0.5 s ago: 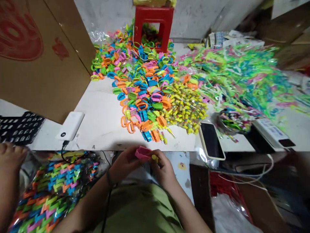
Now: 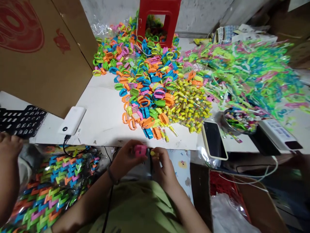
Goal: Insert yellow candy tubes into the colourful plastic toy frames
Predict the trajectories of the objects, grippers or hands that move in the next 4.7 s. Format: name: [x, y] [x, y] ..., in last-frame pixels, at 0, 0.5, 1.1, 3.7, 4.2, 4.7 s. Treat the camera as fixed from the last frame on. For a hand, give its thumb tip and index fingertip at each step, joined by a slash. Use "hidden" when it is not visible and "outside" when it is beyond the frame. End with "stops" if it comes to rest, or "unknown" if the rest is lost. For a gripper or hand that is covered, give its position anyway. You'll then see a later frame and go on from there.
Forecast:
pink plastic toy frame: [140, 151] [141, 155] [136, 159] [97, 106] stops
yellow candy tube: [153, 153] [151, 155] [146, 161] [101, 101] stops
orange plastic toy frame: [125, 118] [125, 118] [125, 118] [124, 120] [146, 145] [145, 145]
left hand: [147, 156]/[143, 145] [150, 161]/[146, 150] [146, 162]/[140, 163] [127, 124]/[128, 119] [145, 150]/[142, 141] [148, 150]/[145, 137]
right hand: [152, 157]/[150, 152] [152, 158]/[153, 156] [147, 164]/[149, 165] unknown

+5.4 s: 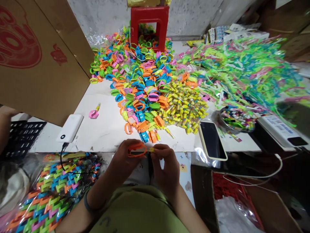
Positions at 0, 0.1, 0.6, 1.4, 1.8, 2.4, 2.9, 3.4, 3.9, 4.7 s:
orange plastic toy frame: [137, 150] [138, 150] [137, 150] [138, 152] [131, 154] [83, 121] stops
yellow candy tube: [151, 150] [149, 151] [145, 153] [148, 152] [126, 138] [92, 115] stops
orange plastic toy frame: [128, 128] [128, 128] [128, 128] [128, 128] [128, 128] [129, 127] [137, 146] [142, 150] [141, 151] [134, 150]
yellow candy tube: [157, 135] [157, 135] [157, 135] [157, 135] [157, 135] [156, 136] [144, 155] [153, 151] [152, 152] [146, 153]
left hand: [142, 154]/[139, 143] [142, 154]/[139, 143] [141, 155]/[139, 141] [142, 156]/[140, 146] [136, 153]/[134, 147] [131, 133]/[131, 127] [131, 140]/[135, 136] [147, 157]/[138, 144] [147, 156]/[145, 144] [138, 150]/[136, 144]
right hand: [153, 154]/[153, 155] [152, 154]/[153, 156] [144, 157]/[144, 161] [150, 157]/[147, 157] [143, 155]/[144, 155] [158, 139]/[154, 136] [147, 156]/[143, 150] [154, 153]/[151, 149] [156, 154]/[154, 151] [151, 152]/[152, 149]

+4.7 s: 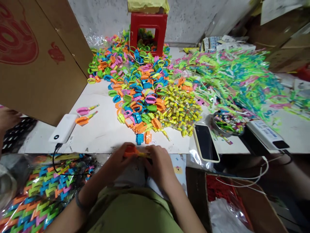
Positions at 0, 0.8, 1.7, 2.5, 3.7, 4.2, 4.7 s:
orange plastic toy frame: [131, 151] [89, 122] stops
yellow candy tube: [142, 154] [93, 113] stops
blue plastic toy frame: [139, 138] [138, 140] [138, 153] [135, 163] stops
yellow candy tube: [165, 135] [160, 145] [147, 154] [143, 161] [141, 159] [151, 168] [145, 174]
left hand: [134, 151]/[133, 146] [141, 144]/[138, 145] [142, 158]/[143, 156] [143, 166]/[142, 166] [136, 163]/[136, 164] [139, 165]/[138, 167] [130, 168]/[135, 168]
right hand: [148, 154]/[148, 150] [161, 144]/[158, 140] [151, 157]/[146, 152] [145, 163]/[145, 163] [143, 163]/[140, 159] [142, 163]/[143, 165] [138, 169]/[137, 169]

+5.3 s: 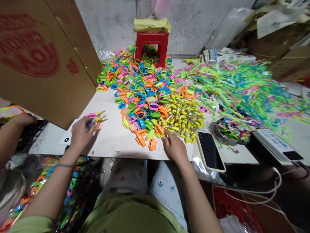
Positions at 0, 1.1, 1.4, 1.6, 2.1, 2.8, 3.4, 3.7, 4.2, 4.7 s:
yellow plastic toy frame: [126, 124] [134, 150] [140, 155] [137, 150] [137, 154] [132, 155] [106, 120] stops
yellow candy tube: [166, 135] [145, 155] [140, 166] [139, 173] [146, 156] [144, 159] [109, 114] stops
orange plastic toy frame: [140, 140] [140, 140] [140, 140] [140, 140] [140, 140] [140, 140] [141, 141] [140, 143] [139, 148] [142, 151]
yellow candy tube: hidden hidden hidden hidden hidden hidden hidden [165, 141] [169, 145] [153, 153]
left hand: [97, 124]/[93, 120] [133, 145]/[134, 145] [135, 150]/[140, 147] [139, 152]/[137, 145] [144, 162]/[140, 149] [136, 156]/[134, 148] [138, 141]/[141, 137] [140, 147]/[137, 147] [142, 152]/[140, 143] [146, 159]/[142, 144]
right hand: [165, 137]/[165, 133] [138, 159]/[138, 147] [140, 164]/[135, 159] [139, 171]/[137, 167] [151, 159]/[150, 157] [147, 158]/[148, 154] [165, 139]/[164, 139] [164, 142]/[161, 139] [168, 146]/[167, 144] [156, 156]/[150, 147]

